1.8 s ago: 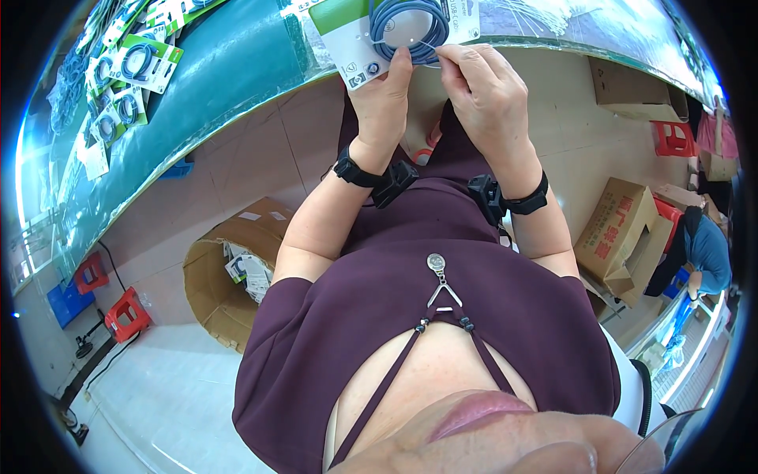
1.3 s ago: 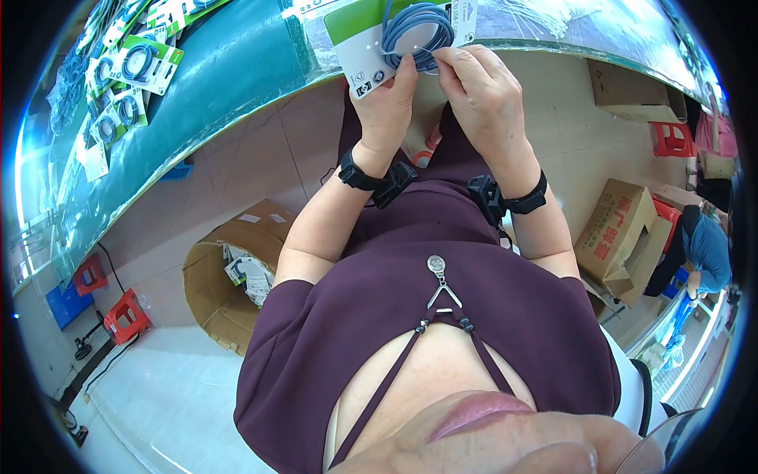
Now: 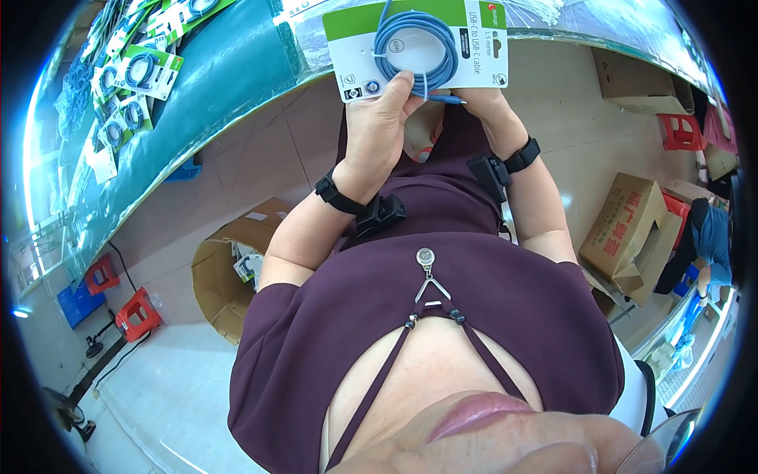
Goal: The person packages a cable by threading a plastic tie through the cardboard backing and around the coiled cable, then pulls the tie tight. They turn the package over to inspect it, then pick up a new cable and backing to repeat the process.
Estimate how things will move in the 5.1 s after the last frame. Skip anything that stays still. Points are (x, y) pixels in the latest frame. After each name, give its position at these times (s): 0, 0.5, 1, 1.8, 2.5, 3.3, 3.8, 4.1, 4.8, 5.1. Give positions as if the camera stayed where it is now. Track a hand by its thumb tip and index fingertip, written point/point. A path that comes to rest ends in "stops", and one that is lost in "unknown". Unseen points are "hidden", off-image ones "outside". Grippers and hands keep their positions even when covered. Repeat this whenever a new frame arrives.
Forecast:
green and white backing card: (415, 50) (405, 43) (410, 38) (425, 62) (433, 71) (383, 20) (353, 12) (311, 5) (367, 43) (387, 45)
coiled blue cable: (416, 52) (400, 39) (416, 35) (416, 60) (428, 73) (380, 23) (332, 17) (311, 5) (379, 42) (394, 45)
white plastic zip tie: (425, 85) (405, 71) (418, 66) (414, 85) (410, 95) (385, 57) (367, 44) (376, 40) (410, 26) (420, 33)
left hand: (405, 72)/(402, 51) (393, 64)/(389, 42) (404, 55)/(405, 41) (399, 83)/(407, 73) (416, 96)/(423, 77) (332, 48)/(358, 36) (299, 49)/(320, 32) (292, 51)/(294, 30) (309, 31)/(342, 19) (336, 29)/(353, 40)
right hand: (428, 74)/(426, 48) (417, 58)/(413, 42) (432, 75)/(435, 5) (416, 92)/(426, 33) (433, 115)/(432, 82) (384, 62)/(375, 23) (370, 53)/(359, 27) (368, 7)/(357, 7) outside outside

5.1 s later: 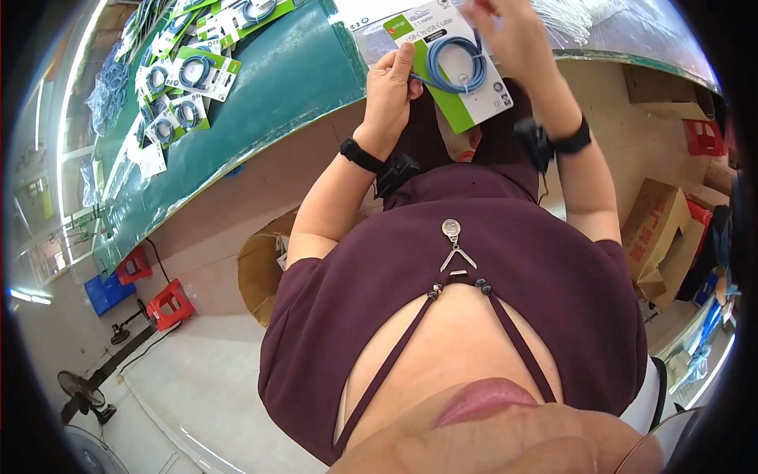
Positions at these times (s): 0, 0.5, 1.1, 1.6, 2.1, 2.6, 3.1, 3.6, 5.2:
green and white backing card: (450, 64) (446, 54) (445, 54) (441, 56) (452, 51) (459, 10) (423, 12) (421, 12) (412, 14)
coiled blue cable: (456, 65) (456, 57) (455, 51) (444, 55) (448, 49) (445, 12) hidden hidden hidden
white plastic zip tie: (478, 56) hidden hidden (440, 33) (444, 28) hidden hidden hidden hidden
white plastic zip tie: hidden hidden hidden hidden hidden (487, 56) (453, 42) (451, 41) (442, 46)
left hand: (406, 47)/(420, 57) (420, 61)/(437, 56) (437, 72)/(434, 60) (421, 70)/(420, 59) (420, 62)/(424, 58) (415, 27)/(430, 31) (417, 31)/(422, 32) (418, 34)/(421, 35) (412, 38)/(415, 39)
right hand: (467, 13)/(476, 1) (454, 80)/(453, 60) (461, 81)/(451, 70) (547, 29)/(555, 30) (546, 22)/(554, 24) (512, 65)/(509, 58) (488, 49)/(486, 43) (481, 48)/(481, 41) (478, 55)/(477, 49)

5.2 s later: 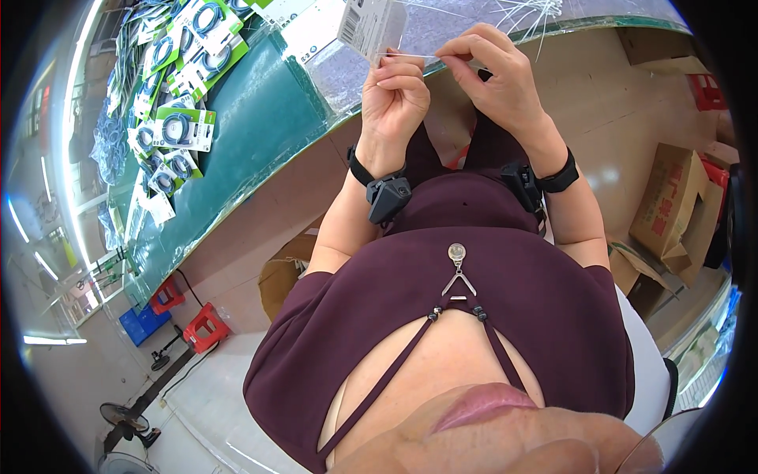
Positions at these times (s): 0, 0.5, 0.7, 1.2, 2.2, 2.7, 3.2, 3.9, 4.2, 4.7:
green and white backing card: (372, 26) (425, 14) (428, 15) (426, 18) (418, 48) (408, 29) (375, 28) (376, 29) (419, 27) (403, 30)
coiled blue cable: hidden (407, 18) (412, 18) (416, 20) (431, 38) (405, 21) (362, 34) (369, 29) (409, 20) (409, 19)
white plastic zip tie: hidden hidden outside outside (419, 19) hidden hidden hidden outside outside
white plastic zip tie: (411, 56) (434, 57) (441, 56) (456, 54) (454, 79) (452, 93) (413, 56) (398, 56) (410, 58) (427, 61)
left hand: (378, 52)/(382, 53) (376, 46)/(405, 43) (381, 45)/(412, 40) (377, 48)/(402, 46) (422, 72)/(412, 50) (389, 51)/(391, 41) (365, 59)/(381, 49) (365, 57)/(381, 46) (387, 54)/(396, 42) (393, 60)/(387, 40)
right hand: (453, 56)/(449, 51) (435, 48)/(434, 38) (440, 50)/(439, 37) (456, 52)/(451, 47) (447, 63)/(421, 8) (464, 101)/(452, 83) (445, 57)/(444, 50) (427, 57)/(423, 49) (439, 61)/(439, 44) (454, 70)/(441, 62)

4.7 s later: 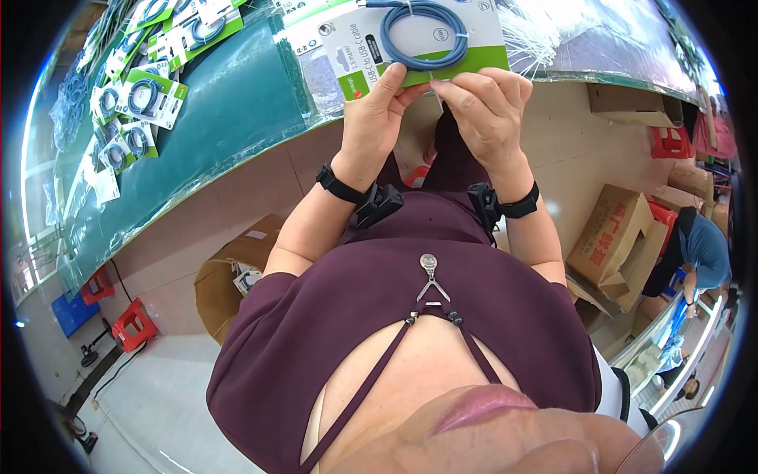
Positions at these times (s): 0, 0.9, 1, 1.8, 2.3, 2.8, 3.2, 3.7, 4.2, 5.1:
green and white backing card: (415, 44) (468, 112) (472, 118) (481, 139) (470, 121) (413, 46) (396, 41) (395, 47) (403, 46) (414, 55)
coiled blue cable: (424, 36) (516, 141) (520, 154) (520, 189) (508, 146) (442, 39) (424, 32) (432, 40) (435, 41) (446, 52)
white plastic zip tie: (411, 8) hidden hidden hidden hidden (444, 12) (442, 13) (440, 14) (439, 15) hidden
white plastic zip tie: (431, 78) (442, 59) (440, 52) hidden hidden (465, 71) (437, 62) (434, 64) (432, 67) (439, 71)
left hand: (398, 70)/(396, 50) (440, 122)/(441, 94) (441, 124)/(444, 99) (445, 143)/(455, 123) (441, 132)/(440, 108) (412, 73)/(388, 45) (401, 68)/(368, 31) (404, 73)/(376, 46) (407, 73)/(386, 54) (414, 84)/(399, 64)
right hand: (451, 93)/(446, 83) (470, 109)/(469, 93) (491, 113)/(478, 92) (458, 147)/(432, 134) (457, 92)/(436, 87) (464, 83)/(472, 72) (457, 73)/(456, 62) (455, 77)/(455, 65) (450, 81)/(452, 71) (457, 78)/(460, 70)

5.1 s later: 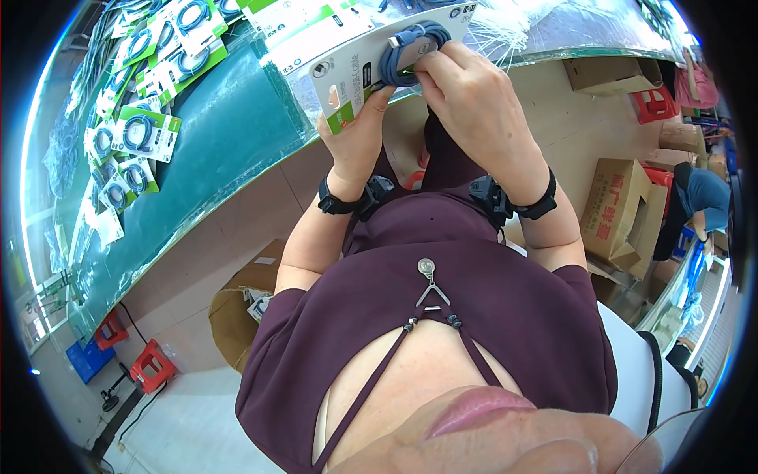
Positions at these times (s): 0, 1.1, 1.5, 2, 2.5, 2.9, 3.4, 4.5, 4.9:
green and white backing card: (385, 62) (427, 63) (420, 53) (431, 58) (425, 55) (430, 59) (420, 64) (407, 67) (400, 72)
coiled blue cable: (415, 53) (411, 61) (403, 54) (443, 54) (437, 51) (448, 55) (437, 60) (415, 63) (412, 72)
white plastic zip tie: hidden (397, 32) (413, 29) (434, 25) (424, 24) (437, 28) (432, 35) (418, 46) (414, 50)
white plastic zip tie: (410, 72) (413, 105) (428, 93) (444, 81) (443, 80) (450, 83) (439, 87) hidden hidden
left hand: (389, 89)/(372, 72) (387, 90)/(384, 67) (381, 89)/(386, 70) (411, 82)/(412, 63) (407, 82)/(407, 63) (418, 84)/(413, 62) (405, 84)/(401, 64) (410, 81)/(393, 65) (402, 84)/(385, 68)
right hand: (429, 76)/(430, 67) (432, 97)/(438, 60) (434, 87)/(447, 47) (448, 78)/(442, 75) (447, 91)/(442, 86) (455, 74)/(449, 71) (469, 48)/(468, 30) (428, 96)/(425, 89) (430, 77)/(436, 56)

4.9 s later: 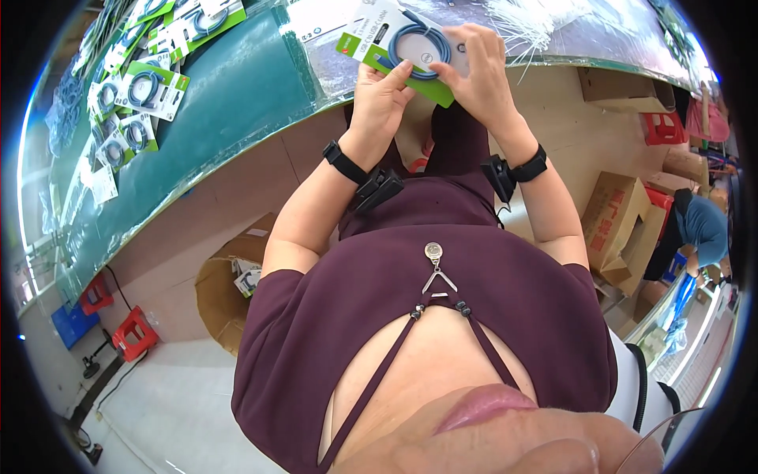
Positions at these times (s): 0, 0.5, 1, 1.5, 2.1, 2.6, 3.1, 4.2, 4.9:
green and white backing card: (409, 50) (413, 53) (415, 62) (415, 70) (417, 66) (415, 64) (421, 65) (427, 64) (392, 76)
coiled blue cable: (420, 51) (424, 51) (421, 60) (419, 66) (424, 63) (422, 60) (428, 62) (439, 65) (394, 74)
white plastic zip tie: (425, 31) (427, 31) (424, 41) hidden hidden hidden (430, 43) (441, 48) hidden
left hand: (410, 62)/(395, 46) (385, 29)/(381, 10) (411, 44)/(409, 36) (417, 50)/(420, 37) (423, 44)/(418, 38) (421, 40)/(418, 35) (404, 88)/(397, 73) (403, 81)/(395, 55) (385, 92)/(415, 88)
right hand: (438, 58)/(446, 38) (444, 48)/(443, 30) (434, 48)/(435, 37) (437, 53)/(437, 47) (469, 63)/(471, 53) (450, 74)/(446, 67) (451, 84)/(454, 74) (448, 90)/(453, 80) (416, 92)/(411, 80)

